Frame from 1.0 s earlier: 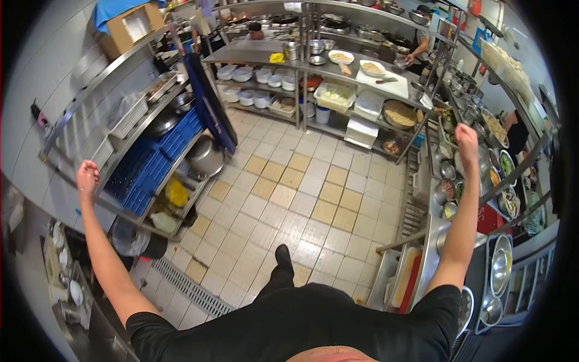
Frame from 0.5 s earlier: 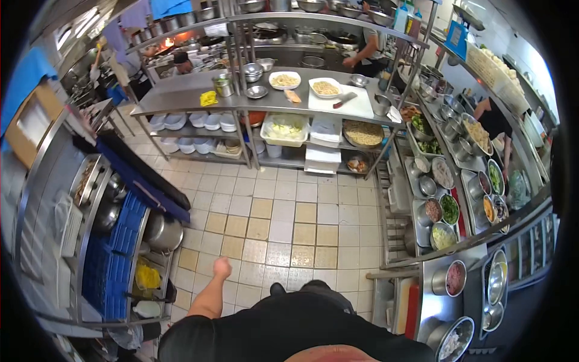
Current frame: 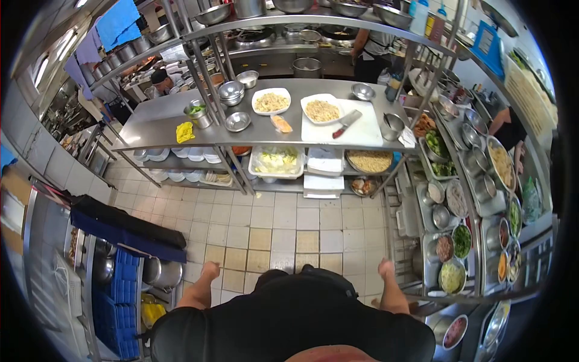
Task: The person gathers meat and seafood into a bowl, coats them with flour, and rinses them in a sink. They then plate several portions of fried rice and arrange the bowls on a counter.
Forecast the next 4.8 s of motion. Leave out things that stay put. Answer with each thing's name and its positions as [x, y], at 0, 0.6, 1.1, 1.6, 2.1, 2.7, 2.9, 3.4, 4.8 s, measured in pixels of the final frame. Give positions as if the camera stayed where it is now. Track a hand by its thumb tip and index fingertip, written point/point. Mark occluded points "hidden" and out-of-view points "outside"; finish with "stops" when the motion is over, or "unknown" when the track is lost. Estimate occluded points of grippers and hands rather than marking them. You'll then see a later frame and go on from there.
large white bowl of fried rice: [271, 101] [271, 101] [270, 100] [263, 101] [203, 141] [177, 132] [171, 128] [147, 133] [87, 162]
large white bowl of fried rice: [322, 110] [322, 110] [323, 111] [323, 106] [268, 118] [217, 122] [206, 121] [180, 120] [97, 145]
left hand: [218, 272]/[214, 271] [246, 143]/[250, 147] [263, 113]/[266, 115] [255, 119]/[259, 121] [201, 162]/[205, 162] [179, 151]/[182, 151] [175, 145]/[179, 144] [153, 147]/[156, 147] [90, 172]/[92, 172]
right hand: [381, 263]/[381, 265] [319, 125]/[317, 126] [322, 126]/[320, 125] [331, 123]/[330, 124] [279, 131]/[278, 131] [233, 126]/[232, 127] [222, 122]/[221, 124] [192, 117]/[193, 120] [101, 144]/[101, 144]

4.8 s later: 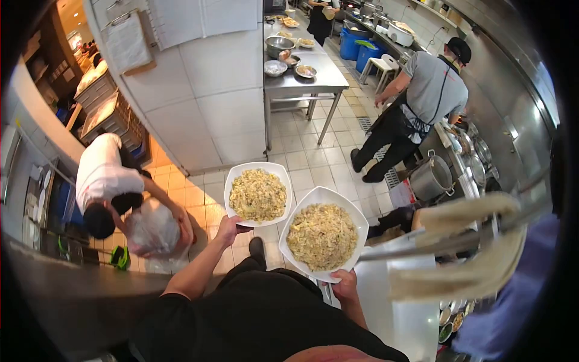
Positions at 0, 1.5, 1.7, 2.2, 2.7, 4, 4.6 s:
large white bowl of fried rice: [258, 194] [319, 32] [310, 33] [305, 38] stops
large white bowl of fried rice: [323, 235] [351, 65] [343, 63] [326, 62] [313, 61] [306, 60] [306, 60]
small white bowl of fried rice: hidden [293, 42] [293, 42] [293, 42] [293, 42] [290, 51] [287, 52]
left hand: [242, 218]/[247, 215] [314, 38]/[316, 39] [307, 38]/[309, 39] [301, 42]/[302, 42] [294, 35]/[298, 36] [284, 49]/[283, 50] [281, 51]/[278, 52]
right hand: [334, 274]/[331, 260] [356, 68]/[356, 71] [348, 65]/[348, 67] [334, 63]/[332, 66] [324, 62]/[322, 64] [317, 54]/[318, 55] [324, 52]/[325, 53]

